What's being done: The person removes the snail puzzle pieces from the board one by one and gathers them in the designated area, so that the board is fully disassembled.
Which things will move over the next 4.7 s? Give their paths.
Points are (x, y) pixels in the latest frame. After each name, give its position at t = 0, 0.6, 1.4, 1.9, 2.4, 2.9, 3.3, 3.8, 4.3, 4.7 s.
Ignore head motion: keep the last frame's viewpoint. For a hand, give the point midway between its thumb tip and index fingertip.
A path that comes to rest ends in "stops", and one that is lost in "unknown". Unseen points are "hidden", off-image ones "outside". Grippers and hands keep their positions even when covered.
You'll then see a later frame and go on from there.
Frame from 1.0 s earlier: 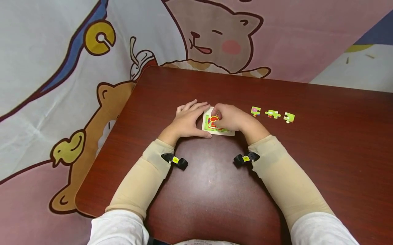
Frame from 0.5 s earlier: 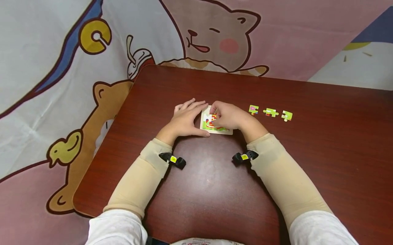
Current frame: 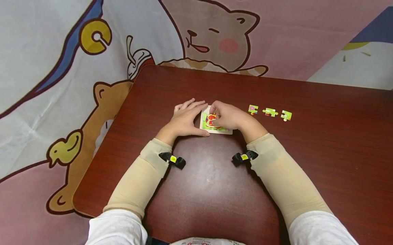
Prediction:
green puzzle piece with red-orange round patch: (209, 119) (210, 118) (210, 118) (210, 118) (211, 118) (211, 118) (212, 117) (209, 119) (224, 114) (244, 115)
right hand: (217, 118) (217, 118) (217, 116) (216, 116) (212, 117) (211, 120) (212, 120) (210, 118) (228, 113) (250, 114)

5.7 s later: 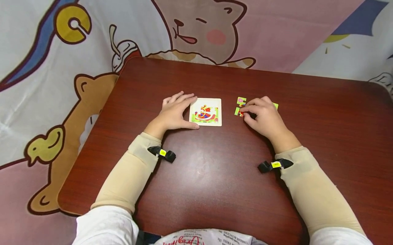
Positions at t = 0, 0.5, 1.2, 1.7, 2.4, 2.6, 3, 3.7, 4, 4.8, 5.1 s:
right hand: (249, 111) (249, 111) (233, 116) (223, 117) (215, 116) (214, 115) (210, 110) (210, 110) (210, 109) (212, 107) (213, 105)

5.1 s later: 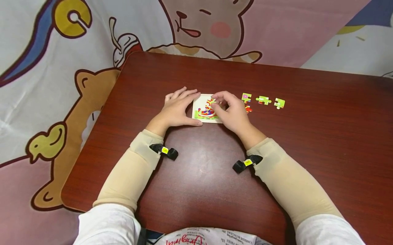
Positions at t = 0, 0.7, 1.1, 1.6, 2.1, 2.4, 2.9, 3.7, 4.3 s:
red, yellow and blue striped puzzle piece: (211, 105) (217, 107) (235, 107) (246, 109) (246, 109) (246, 109) (243, 114) (260, 112) (259, 112)
right hand: (217, 102) (227, 103) (241, 103) (253, 102) (252, 102) (251, 102) (250, 107) (268, 106) (271, 105)

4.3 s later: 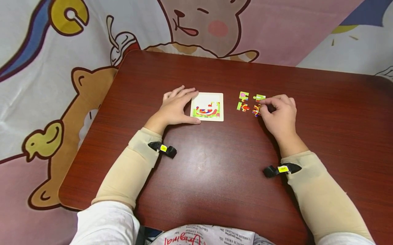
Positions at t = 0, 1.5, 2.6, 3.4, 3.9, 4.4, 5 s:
green and white puzzle piece with red tab: (216, 107) (214, 106) (214, 107) (214, 106) (214, 106) (214, 106) (226, 105)
right hand: (268, 103) (218, 106) (219, 106) (218, 106) (218, 106) (218, 105) (229, 105)

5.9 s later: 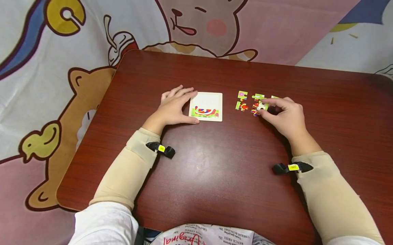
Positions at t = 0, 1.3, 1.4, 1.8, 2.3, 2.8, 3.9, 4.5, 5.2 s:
green and white puzzle piece with red tab: (262, 107) (272, 112) stops
right hand: (267, 106) (279, 113) (279, 113) (279, 106) (247, 103) (210, 110) (200, 110) stops

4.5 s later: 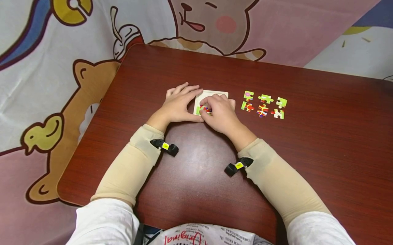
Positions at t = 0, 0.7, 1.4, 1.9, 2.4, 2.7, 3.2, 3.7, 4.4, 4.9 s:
green corner puzzle piece with red marking: (201, 110) (202, 110) (201, 110) (202, 110) (201, 110) (201, 109) (201, 109) (207, 109) (231, 112) (236, 114)
right hand: (206, 109) (206, 108) (206, 107) (204, 109) (204, 109) (204, 110) (204, 109) (210, 106) (236, 108) (240, 110)

